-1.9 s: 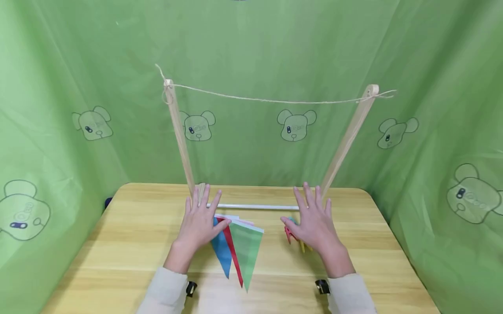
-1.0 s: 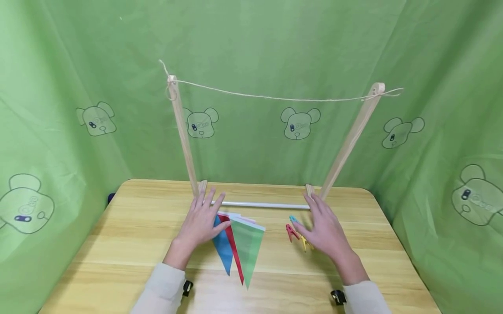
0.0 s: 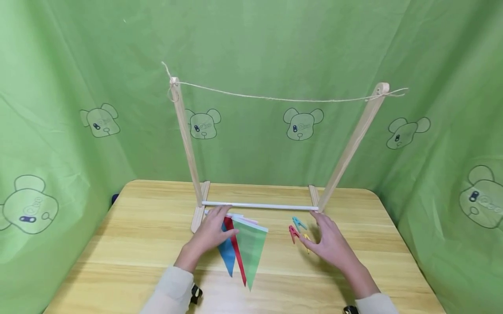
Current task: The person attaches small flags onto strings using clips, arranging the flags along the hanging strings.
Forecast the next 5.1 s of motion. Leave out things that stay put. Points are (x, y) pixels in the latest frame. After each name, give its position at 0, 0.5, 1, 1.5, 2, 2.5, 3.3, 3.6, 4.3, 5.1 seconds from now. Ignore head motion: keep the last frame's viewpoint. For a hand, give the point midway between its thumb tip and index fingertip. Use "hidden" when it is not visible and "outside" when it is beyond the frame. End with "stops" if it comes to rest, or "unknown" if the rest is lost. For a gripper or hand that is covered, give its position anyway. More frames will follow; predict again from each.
left hand: (248, 216) (249, 216) (250, 217) (250, 217) (249, 219) (249, 220) (249, 223) (249, 223) (252, 225) (253, 226)
right hand: (318, 223) (318, 232) (317, 240) (317, 244) (318, 245) (320, 246) stops

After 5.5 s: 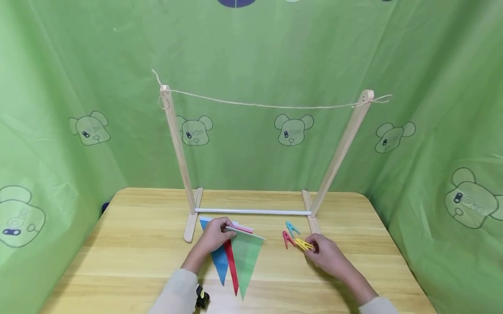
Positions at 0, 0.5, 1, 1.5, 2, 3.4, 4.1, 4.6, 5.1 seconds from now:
green triangular flag: (246, 254) (248, 253) (251, 248) (250, 242) (249, 239) (257, 210) (262, 202) (269, 191) (277, 183)
yellow clothespin: (303, 244) (305, 241) (307, 233) (309, 222) (309, 213) (307, 194) (309, 185) (313, 176) (320, 162)
left hand: (248, 231) (249, 231) (250, 227) (250, 222) (252, 215) (258, 193) (262, 185) (269, 176) (276, 167)
right hand: (317, 247) (318, 241) (319, 234) (321, 222) (322, 213) (320, 195) (323, 186) (327, 177) (334, 163)

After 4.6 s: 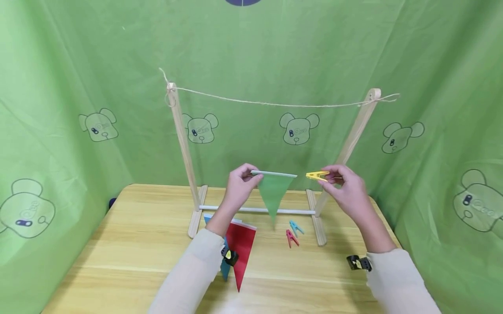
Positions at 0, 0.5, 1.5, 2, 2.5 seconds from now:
green triangular flag: (273, 190) (282, 182) (299, 165) (307, 158) (314, 151)
yellow clothespin: (317, 175) (325, 161) (337, 133) (345, 119) (353, 108)
left hand: (274, 174) (280, 165) (295, 148) (301, 139) (307, 132)
right hand: (332, 176) (340, 162) (352, 133) (361, 120) (370, 108)

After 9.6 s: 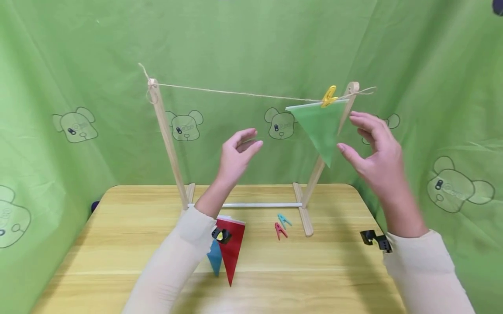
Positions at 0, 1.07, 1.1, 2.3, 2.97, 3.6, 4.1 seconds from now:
left hand: (271, 136) (250, 169) (250, 170) (231, 191) (227, 204) (229, 211) (230, 212)
right hand: (356, 135) (326, 179) (325, 180) (309, 206) (299, 219) (294, 230) (292, 235)

